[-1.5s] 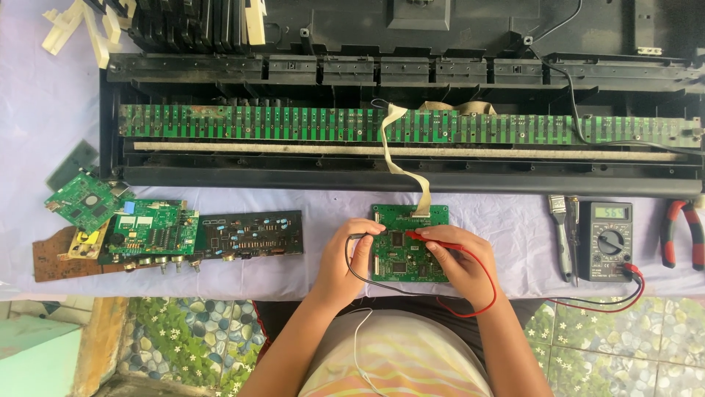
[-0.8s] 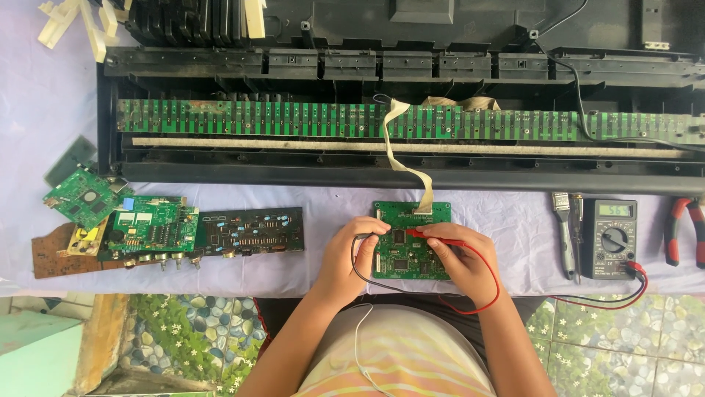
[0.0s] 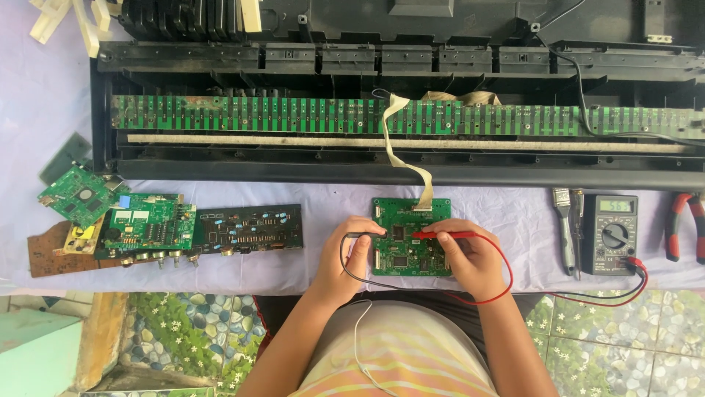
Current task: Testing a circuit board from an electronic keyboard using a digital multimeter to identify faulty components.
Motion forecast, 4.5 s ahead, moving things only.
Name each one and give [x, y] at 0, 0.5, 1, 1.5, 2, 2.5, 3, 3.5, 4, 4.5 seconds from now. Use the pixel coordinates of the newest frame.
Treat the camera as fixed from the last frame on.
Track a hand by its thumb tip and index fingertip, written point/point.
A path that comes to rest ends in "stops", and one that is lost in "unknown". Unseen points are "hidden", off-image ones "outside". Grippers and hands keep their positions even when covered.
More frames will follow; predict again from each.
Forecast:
red multimeter probe: [442, 235] [433, 241] [443, 232] [440, 236] [441, 235] [439, 234] [440, 241] [430, 248] stops
black multimeter probe: [366, 235] [372, 240] [365, 234] [366, 235] [365, 230] [367, 230] [363, 235] [364, 243] [371, 259] [373, 257]
left hand: [366, 233]/[380, 236] [375, 237]/[390, 239] [367, 232]/[381, 232] [367, 231]/[380, 235] [363, 227]/[378, 230] [366, 228]/[380, 227] [365, 233]/[378, 232] [366, 242]/[380, 240] [377, 258]/[389, 253] [383, 257]/[391, 255]
right hand: [442, 232]/[436, 231] [430, 240]/[425, 238] [441, 229]/[435, 228] [439, 233]/[433, 233] [441, 232]/[434, 233] [435, 232]/[432, 230] [435, 240]/[431, 239] [424, 249]/[417, 248] stops

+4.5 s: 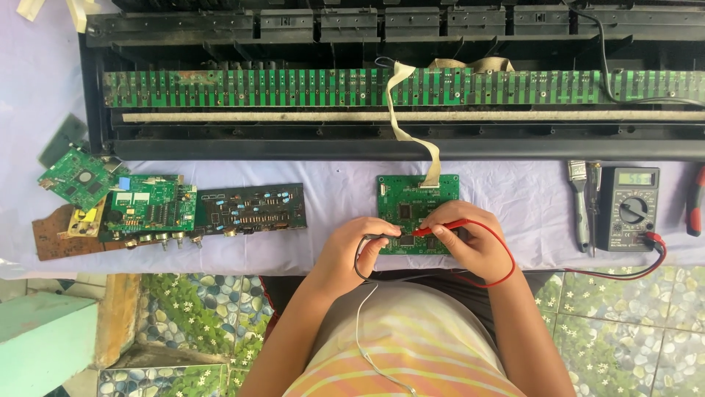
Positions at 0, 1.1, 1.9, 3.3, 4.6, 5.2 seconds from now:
red multimeter probe: [441, 227] [441, 228] [444, 225] [439, 230] [423, 250] [423, 247]
black multimeter probe: [377, 236] [378, 236] [375, 234] [379, 245] [362, 230] [361, 228]
left hand: [387, 236]/[396, 234] [388, 236]/[395, 235] [377, 233]/[388, 230] [391, 246]/[397, 244] [365, 228]/[377, 223] [366, 228]/[376, 221]
right hand: [433, 226]/[428, 226] [431, 226]/[431, 228] [436, 220]/[435, 227] [430, 227]/[428, 231] [411, 256]/[406, 253] [414, 253]/[408, 250]

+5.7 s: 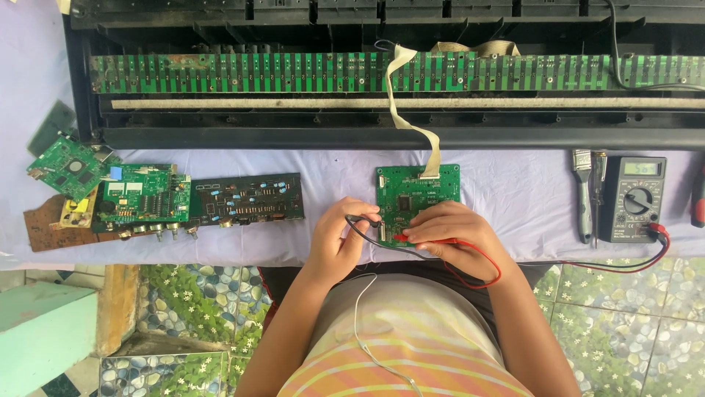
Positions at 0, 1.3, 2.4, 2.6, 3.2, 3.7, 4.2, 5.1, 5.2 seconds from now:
red multimeter probe: [426, 239] [425, 240] [461, 227] [462, 227] [465, 229] [464, 231] [465, 231] [459, 237] [459, 237]
black multimeter probe: [362, 219] [364, 216] [399, 235] [399, 235] [401, 237] [398, 231] [394, 231] [406, 238] [406, 238]
left hand: [367, 218]/[379, 210] [367, 215]/[379, 208] [409, 234]/[421, 231] [409, 234]/[421, 230] [411, 236]/[424, 229] [406, 229]/[422, 222] [400, 230]/[417, 224] [413, 239]/[427, 235] [413, 239]/[427, 235]
right hand: [418, 246]/[410, 242] [417, 246]/[409, 245] [455, 227]/[449, 226] [458, 226]/[451, 225] [457, 228]/[452, 227] [456, 230]/[451, 229] [456, 230]/[451, 229] [448, 240]/[445, 237] [448, 239]/[445, 238]

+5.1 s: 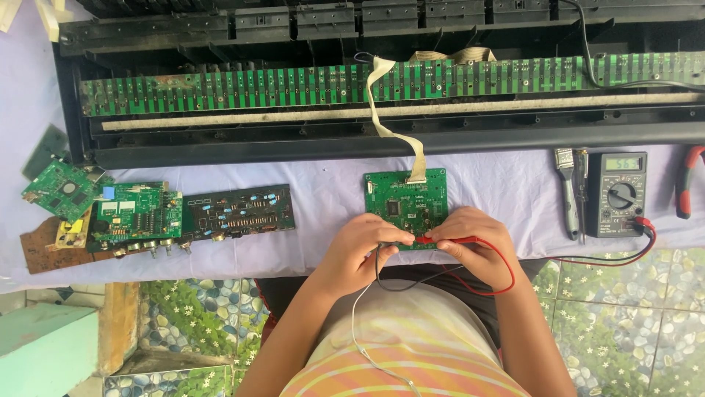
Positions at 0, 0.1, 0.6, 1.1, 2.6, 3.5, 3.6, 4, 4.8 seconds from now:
red multimeter probe: [444, 239] [444, 240] [454, 235] [460, 231] [468, 226] [470, 226] [469, 225] [464, 225] [457, 214]
black multimeter probe: [391, 244] [391, 243] [392, 246] [404, 247] [406, 236] [404, 236] [403, 236] [402, 235] [397, 228]
left hand: [398, 244]/[412, 239] [398, 244]/[412, 239] [400, 247]/[413, 244] [414, 245]/[426, 244] [416, 238]/[426, 230] [413, 238]/[426, 230] [406, 238]/[423, 230] [404, 237]/[420, 230] [400, 228]/[417, 224]
right hand: [434, 243]/[431, 241] [434, 242]/[431, 241] [449, 231]/[441, 231] [456, 227]/[447, 229] [466, 219]/[456, 225] [473, 217]/[459, 223] [472, 219]/[455, 223] [468, 220]/[450, 222] [461, 209]/[448, 207]

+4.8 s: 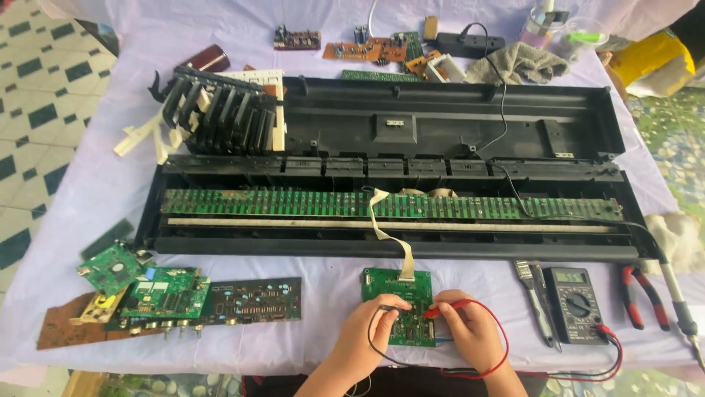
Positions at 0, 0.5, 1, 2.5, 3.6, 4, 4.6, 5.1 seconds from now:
red multimeter probe: [443, 309] [426, 290] [427, 295] [436, 288] [437, 301] stops
black multimeter probe: [392, 309] [395, 295] [402, 280] [399, 287] [411, 295] stops
left hand: [394, 307]/[408, 308] [398, 294]/[405, 291] [407, 286]/[411, 283] [404, 289]/[406, 291] [416, 299]/[416, 301] stops
right hand: [445, 304]/[435, 304] [414, 281]/[419, 298] [417, 297]/[414, 301] [429, 288]/[434, 301] [425, 306]/[438, 318] [428, 309]/[441, 322] [433, 305]/[453, 320] [430, 306]/[447, 322]

